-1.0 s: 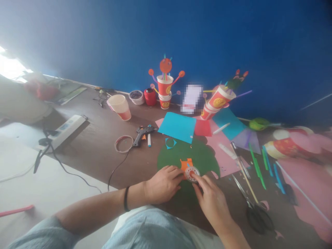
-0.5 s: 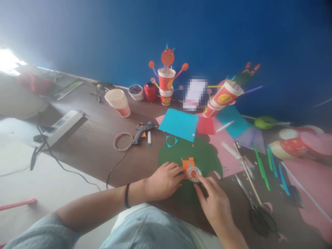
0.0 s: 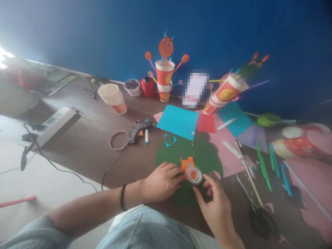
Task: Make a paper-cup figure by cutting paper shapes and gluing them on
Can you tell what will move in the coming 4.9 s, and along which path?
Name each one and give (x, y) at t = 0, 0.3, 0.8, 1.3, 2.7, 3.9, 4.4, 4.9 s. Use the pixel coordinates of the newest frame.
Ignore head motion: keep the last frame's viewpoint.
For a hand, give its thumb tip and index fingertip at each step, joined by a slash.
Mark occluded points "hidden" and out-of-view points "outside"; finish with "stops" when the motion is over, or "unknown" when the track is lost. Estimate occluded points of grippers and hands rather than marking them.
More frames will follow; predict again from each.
black and clear pen: (240, 149) (240, 149) (240, 149) (240, 149) (240, 149) (258, 166) outside (249, 192)
left hand: (181, 186)/(187, 178) (180, 186)/(185, 178) (180, 185)/(186, 177) (179, 184)/(190, 177) (185, 193)/(186, 185) (188, 177)/(191, 177) (201, 240)/(188, 233) (192, 214)/(187, 210)
right hand: (197, 186)/(203, 176) (192, 184)/(202, 170) (193, 184)/(201, 171) (194, 182)/(201, 171) (225, 168)/(218, 165) (269, 177)/(269, 180) unknown

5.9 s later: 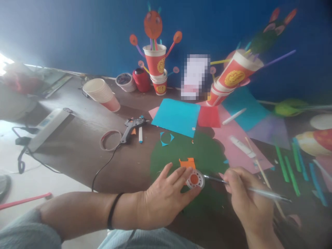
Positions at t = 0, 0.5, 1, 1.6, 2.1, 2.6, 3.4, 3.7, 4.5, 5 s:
orange paper piece: (187, 164) (187, 164) (187, 164) (187, 164) (187, 164) (187, 164) (187, 164) (187, 164) (187, 164) (189, 172)
small white tape roll: (195, 180) (194, 180) (194, 180) (193, 180) (193, 180) (195, 180) (193, 180) (192, 181) (195, 181) (215, 183)
black and clear pen: (246, 188) (235, 187) (216, 182) (214, 180) (226, 194) (240, 193) (218, 209) (209, 178) (247, 214) (241, 198)
left hand: (182, 203)/(202, 187) (180, 199)/(201, 188) (180, 196)/(200, 188) (180, 195)/(200, 186) (178, 196)/(199, 187) (181, 198)/(200, 186) (186, 197)/(195, 189) (186, 198)/(196, 188) (180, 187)/(196, 187) (171, 179)/(182, 175)
right hand: (228, 170)/(226, 184) (220, 175)/(211, 167) (206, 190)/(203, 179) (204, 189)/(202, 181) (211, 191)/(209, 174) (223, 181)/(216, 188) (202, 192)/(202, 198) (193, 171)/(199, 186) (232, 202)/(223, 189) (214, 193)/(224, 185)

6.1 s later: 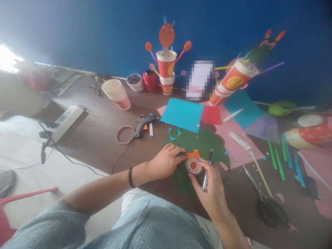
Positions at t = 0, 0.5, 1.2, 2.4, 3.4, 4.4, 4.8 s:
black and clear pen: (207, 172) (205, 169) (205, 169) (205, 169) (213, 165) (230, 166) (265, 199)
left hand: (177, 162)/(188, 158) (177, 161)/(188, 157) (178, 161)/(189, 155) (183, 170)/(196, 166) (179, 171)/(199, 169) (180, 171)/(193, 171) (186, 153)/(198, 144)
right hand: (194, 173)/(198, 164) (192, 171)/(194, 161) (193, 170)/(195, 162) (193, 171)/(195, 161) (206, 161)/(201, 166) (223, 159)/(215, 161) (275, 196)/(251, 192)

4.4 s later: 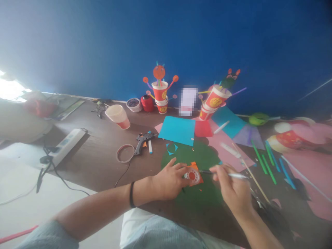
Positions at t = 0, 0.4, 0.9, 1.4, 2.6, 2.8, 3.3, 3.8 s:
small white tape roll: (192, 176) (192, 177) (192, 177) hidden (175, 150) (177, 151) (174, 149) (174, 149)
black and clear pen: (224, 174) (259, 202) (273, 191) (248, 191) hidden hidden hidden hidden
left hand: (182, 185)/(194, 184) (184, 166)/(194, 156) (194, 174)/(202, 152) (202, 180)/(208, 160) (176, 155)/(181, 139) (176, 158)/(185, 146) (193, 179)/(191, 154) (188, 170)/(190, 152)
right hand: (217, 168)/(211, 172) (261, 196)/(243, 196) (257, 176)/(240, 183) (233, 182)/(218, 186) (205, 177)/(205, 164) (203, 177)/(203, 163) (195, 180)/(198, 163) (198, 179)/(201, 162)

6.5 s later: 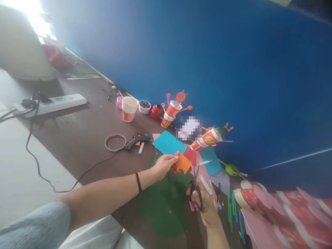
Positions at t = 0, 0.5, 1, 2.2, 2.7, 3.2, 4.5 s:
orange paper piece: (183, 163) (185, 161) (186, 167) (186, 168) (186, 167) (187, 167) (189, 164)
left hand: (182, 157)/(180, 163) (182, 159)/(180, 164) (182, 166)/(185, 170) (183, 167)/(188, 169) (183, 168)/(187, 169) (184, 167)/(187, 169) (186, 165)/(188, 167)

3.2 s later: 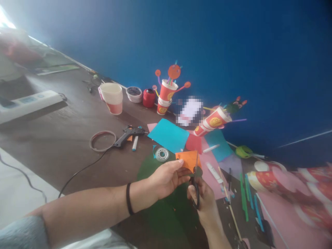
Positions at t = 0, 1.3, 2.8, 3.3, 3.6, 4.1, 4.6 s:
black-handled scissors: hidden (198, 176) (196, 176) (196, 180) (197, 182) (197, 183) (195, 184)
left hand: (184, 161)/(189, 162) (186, 158)/(190, 159) (184, 156)/(187, 157) (186, 156)/(187, 161) (187, 157)/(188, 162) (188, 156)/(189, 161) (192, 164)/(191, 163)

